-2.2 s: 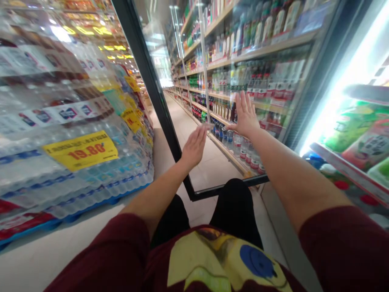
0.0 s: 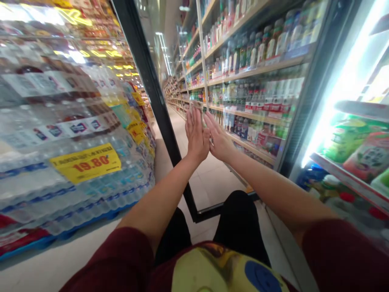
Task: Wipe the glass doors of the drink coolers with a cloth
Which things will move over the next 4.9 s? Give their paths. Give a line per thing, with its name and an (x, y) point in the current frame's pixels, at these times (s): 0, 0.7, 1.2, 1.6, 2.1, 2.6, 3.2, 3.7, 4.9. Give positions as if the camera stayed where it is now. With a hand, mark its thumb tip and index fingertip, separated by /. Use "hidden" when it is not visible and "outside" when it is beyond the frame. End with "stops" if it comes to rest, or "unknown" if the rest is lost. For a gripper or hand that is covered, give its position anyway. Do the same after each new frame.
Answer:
small beige cloth: (200, 116) (215, 109) (233, 101) (237, 98) (218, 106) (253, 117) (257, 123) (242, 125) (246, 103)
right hand: (206, 135)/(205, 111) (214, 125)/(212, 108) (224, 117)/(229, 102) (225, 111)/(231, 97) (216, 123)/(214, 107) (237, 128)/(243, 115) (245, 130)/(250, 118) (235, 135)/(238, 122) (236, 113)/(241, 101)

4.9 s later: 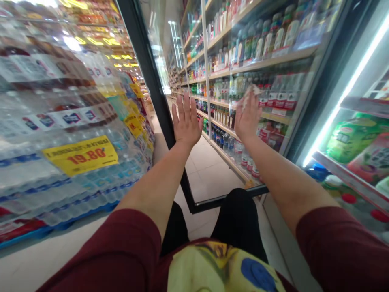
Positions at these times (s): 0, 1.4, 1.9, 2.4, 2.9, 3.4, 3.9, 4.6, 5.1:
small beige cloth: (250, 96) (264, 115) (240, 111) (254, 83) (239, 89) (259, 120) (259, 135) (251, 93) (244, 94)
right hand: (240, 106)/(246, 94) (252, 117)/(260, 107) (234, 124)/(238, 112) (236, 95)/(242, 82) (232, 110)/(233, 96) (246, 127)/(250, 116) (247, 141)/(255, 131) (238, 109)/(243, 96) (235, 111)/(238, 97)

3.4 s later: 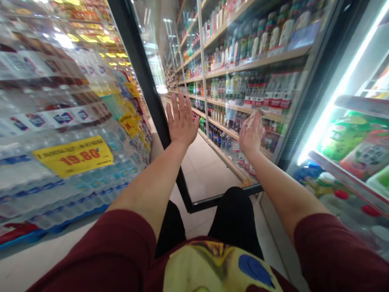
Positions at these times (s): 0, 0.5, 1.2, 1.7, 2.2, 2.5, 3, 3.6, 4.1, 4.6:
small beige cloth: (254, 119) (254, 133) (246, 92) (239, 93) (256, 97) (249, 93) (251, 97) (253, 100) (259, 104) (229, 95)
right hand: (241, 126)/(246, 115) (243, 140)/(251, 130) (233, 108)/(238, 95) (230, 110)/(233, 96) (240, 105)/(250, 94) (233, 107)/(239, 93) (236, 109)/(244, 96) (240, 112)/(248, 100) (243, 115)/(253, 104) (224, 113)/(225, 98)

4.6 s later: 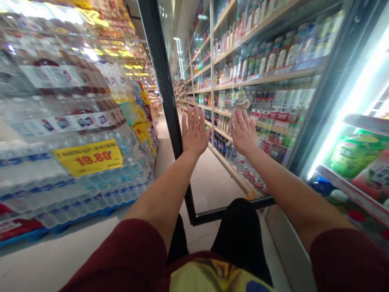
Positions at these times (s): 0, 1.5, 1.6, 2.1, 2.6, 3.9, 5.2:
small beige cloth: (241, 109) (264, 97) (260, 92) (228, 78) (269, 87) (249, 132) (254, 113)
right hand: (235, 125)/(236, 110) (248, 110)/(253, 96) (246, 105)/(250, 90) (222, 96)/(221, 79) (253, 97)/(263, 84) (242, 140)/(244, 128) (243, 127)/(245, 114)

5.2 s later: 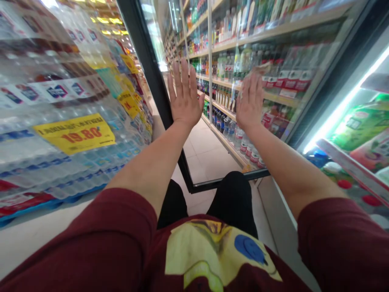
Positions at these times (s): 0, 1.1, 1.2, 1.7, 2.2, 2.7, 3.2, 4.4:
small beige cloth: (257, 75) (221, 80) (207, 74) (180, 89) (192, 92) (206, 89) (218, 99) (208, 99)
left hand: (204, 96)/(194, 66) (207, 102)/(203, 76) (207, 106)/(207, 83) (199, 111)/(205, 92) (206, 114)/(218, 96) (209, 101)/(219, 96) (217, 118)/(226, 101) (207, 113)/(217, 95)
right hand: (242, 95)/(246, 78) (215, 90)/(224, 69) (207, 88)/(212, 62) (226, 87)/(235, 68) (226, 88)/(233, 69) stops

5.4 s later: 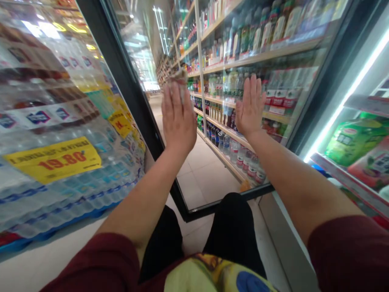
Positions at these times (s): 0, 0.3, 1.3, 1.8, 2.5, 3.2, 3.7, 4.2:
small beige cloth: (177, 82) (186, 69) (186, 102) (201, 121) (176, 57) (180, 61) (172, 31) (196, 70)
left hand: (195, 117)/(193, 91) (202, 110)/(204, 77) (190, 129)/(196, 107) (196, 133)/(207, 115) (194, 105)/(193, 71) (191, 103)/(191, 68) (186, 87)/(181, 49) (203, 106)/(209, 78)
right hand: (238, 101)/(244, 81) (241, 104)/(242, 85) (242, 106)/(244, 86) (243, 106)/(244, 87) (242, 107)/(244, 88) (252, 87)/(262, 67) (264, 75)/(276, 54) (265, 77)/(275, 58)

